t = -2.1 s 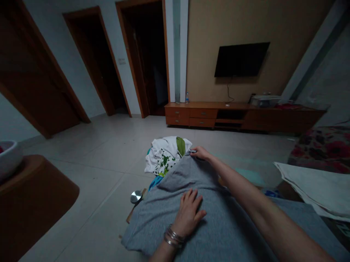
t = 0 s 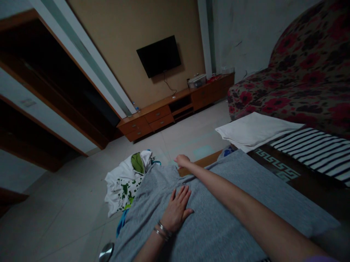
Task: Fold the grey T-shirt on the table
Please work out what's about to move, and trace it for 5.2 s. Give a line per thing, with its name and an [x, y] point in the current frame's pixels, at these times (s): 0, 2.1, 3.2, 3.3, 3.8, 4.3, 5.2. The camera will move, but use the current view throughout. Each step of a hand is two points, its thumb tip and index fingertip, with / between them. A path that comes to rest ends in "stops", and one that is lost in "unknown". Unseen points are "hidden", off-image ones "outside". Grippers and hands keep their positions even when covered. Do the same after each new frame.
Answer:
grey T-shirt: [219, 217] [208, 214] [203, 217] [204, 218] [204, 216] [205, 214] [201, 211]
right hand: [173, 162]/[177, 166] [178, 178]/[174, 174] [178, 170]/[176, 169] [177, 170]/[173, 167] [178, 167]/[174, 164] [199, 161]/[196, 162] [218, 165]/[213, 163]

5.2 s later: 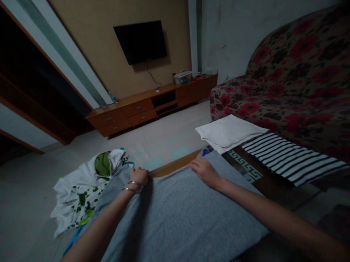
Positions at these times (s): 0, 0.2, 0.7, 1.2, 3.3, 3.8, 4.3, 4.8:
grey T-shirt: [175, 215] [173, 212] [169, 215] [169, 215] [185, 210] [165, 213] [167, 219] [169, 226]
left hand: [144, 177]/[147, 178] [145, 176]/[146, 177] [170, 191]/[166, 178] [169, 191]/[163, 177] outside outside outside/[96, 256] [119, 260]/[122, 236]
right hand: [193, 170]/[188, 167] [196, 176]/[192, 168] [190, 179]/[187, 170] [201, 178]/[197, 167] unknown

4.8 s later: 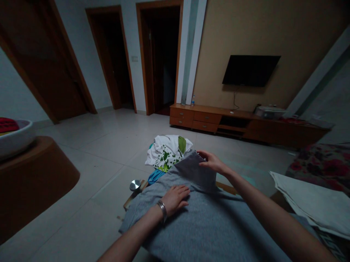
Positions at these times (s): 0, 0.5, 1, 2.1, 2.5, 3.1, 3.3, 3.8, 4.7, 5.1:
grey T-shirt: [208, 222] [229, 247] [221, 241] [225, 242] [221, 236] [220, 238] [220, 235] stops
left hand: [188, 205]/[191, 193] [179, 199]/[181, 193] [180, 205]/[184, 200] [166, 179]/[159, 184] [157, 196]/[154, 194] [149, 212]/[154, 213] [145, 212]/[148, 199] [149, 214]/[152, 210] [143, 215]/[145, 215] [140, 201]/[140, 201]
right hand: [200, 164]/[194, 153] [226, 236]/[219, 236] [213, 190]/[213, 184] [201, 194]/[197, 188] [170, 180]/[168, 178] [170, 182]/[166, 181] [170, 183]/[165, 182] [167, 181]/[168, 183] [154, 180]/[153, 181] [165, 174]/[164, 174]

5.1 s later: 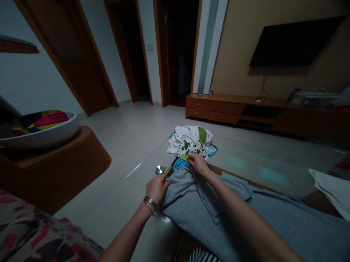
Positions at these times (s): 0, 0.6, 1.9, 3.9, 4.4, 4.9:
left hand: [168, 182]/[167, 182] [172, 182]/[167, 182] [187, 176]/[193, 177] [190, 173]/[187, 169] [205, 182]/[196, 170] [214, 216]/[216, 210]
right hand: [189, 160]/[187, 161] [187, 162]/[186, 163] [203, 191]/[198, 179] [238, 181]/[234, 169] [240, 180]/[237, 171] [244, 182]/[241, 177]

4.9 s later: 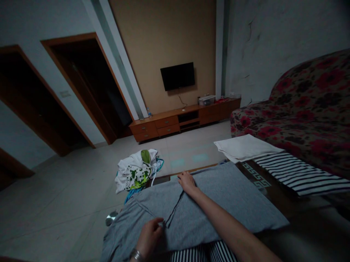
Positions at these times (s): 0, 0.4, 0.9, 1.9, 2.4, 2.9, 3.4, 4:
grey T-shirt: [186, 211] [187, 203] [187, 203] [187, 203] [187, 203] [187, 203] [183, 210] [196, 201]
left hand: [162, 225]/[164, 219] [172, 197]/[171, 187] [173, 178]/[178, 174] [176, 173]/[180, 173] [174, 181]/[180, 174] [184, 186]/[184, 177] [184, 189]/[185, 179] [207, 173]/[203, 167]
right hand: [179, 180]/[177, 177] [177, 184]/[177, 177] [191, 178]/[188, 176] [203, 173]/[202, 167] [228, 169]/[228, 164] [251, 185]/[256, 181] [259, 197]/[258, 195] [268, 206]/[262, 201]

